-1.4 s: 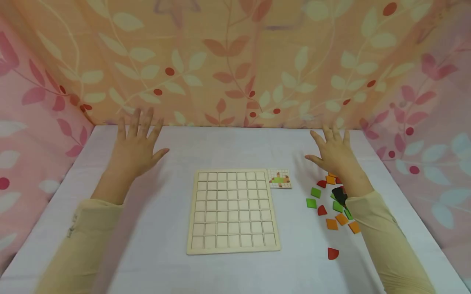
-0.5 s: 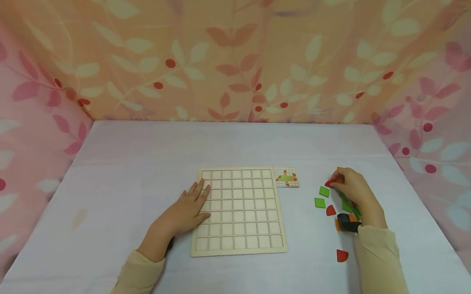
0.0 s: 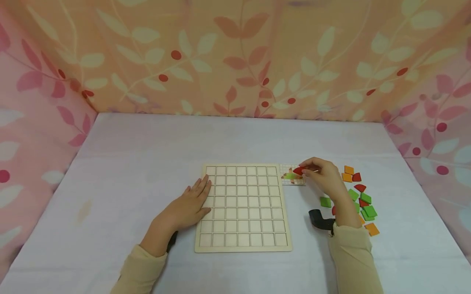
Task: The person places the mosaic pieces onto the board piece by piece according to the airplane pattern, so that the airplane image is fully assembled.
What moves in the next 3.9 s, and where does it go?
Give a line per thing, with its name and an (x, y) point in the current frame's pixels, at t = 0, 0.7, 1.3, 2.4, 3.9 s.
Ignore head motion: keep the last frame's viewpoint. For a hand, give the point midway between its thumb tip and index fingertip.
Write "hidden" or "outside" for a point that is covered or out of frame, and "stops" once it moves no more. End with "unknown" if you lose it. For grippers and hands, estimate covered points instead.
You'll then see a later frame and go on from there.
red quarter-circle tile: (299, 171) (247, 176) (242, 174) stops
right hand: (301, 169) (248, 173) (242, 172) (246, 171) (360, 213)

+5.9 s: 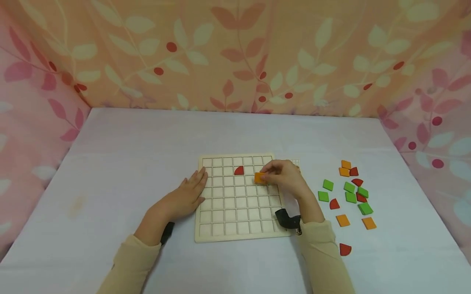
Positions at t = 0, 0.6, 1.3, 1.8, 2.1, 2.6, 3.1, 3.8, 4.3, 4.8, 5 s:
orange square tile: (260, 178) (243, 177) (239, 178) stops
right hand: (261, 176) (245, 177) (242, 177) (242, 179) (246, 176) (270, 166) (313, 162) (356, 164) (357, 168) stops

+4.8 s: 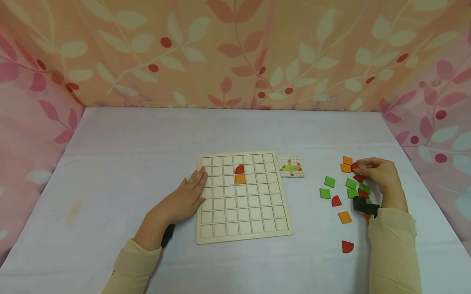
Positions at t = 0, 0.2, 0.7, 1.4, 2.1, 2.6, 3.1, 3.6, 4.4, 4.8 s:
red quarter-circle tile: (355, 167) (355, 167) (354, 167) (334, 160) (299, 157) (269, 162) (244, 172) (225, 185) (219, 192) (219, 192)
right hand: (357, 165) (356, 165) (357, 164) (339, 157) (302, 155) (272, 160) (246, 170) (226, 183) (219, 190) (220, 190)

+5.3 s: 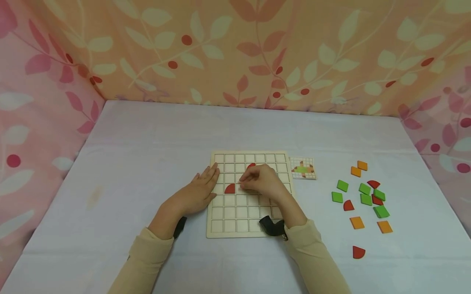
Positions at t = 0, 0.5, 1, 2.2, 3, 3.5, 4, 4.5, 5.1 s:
green square tile: (337, 197) (337, 197) (337, 197) (337, 197) (336, 197) (330, 196) (320, 189) (307, 189) (281, 185)
right hand: (239, 185) (270, 180) (303, 177) (341, 191) (337, 198) (335, 197) (323, 187) (310, 187) (284, 184)

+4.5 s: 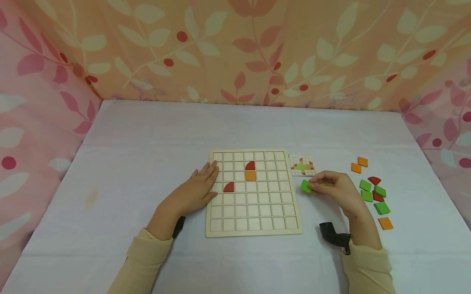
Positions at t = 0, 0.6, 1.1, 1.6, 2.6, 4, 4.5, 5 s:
green square tile: (307, 187) (280, 183) (256, 184) (246, 186) (240, 186) stops
right hand: (310, 185) (284, 182) (259, 182) (246, 183) (243, 185) (318, 169) (343, 175) unknown

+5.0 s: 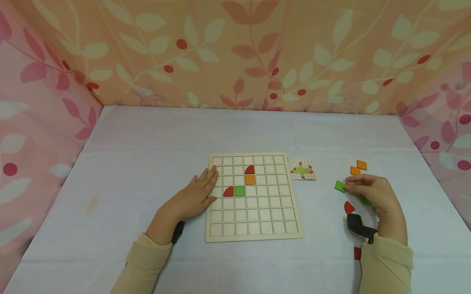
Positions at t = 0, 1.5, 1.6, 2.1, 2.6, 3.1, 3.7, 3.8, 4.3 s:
green square tile: (341, 186) (335, 185) (330, 184) (321, 178) (307, 178) (295, 183) (281, 188) (278, 189) (261, 190)

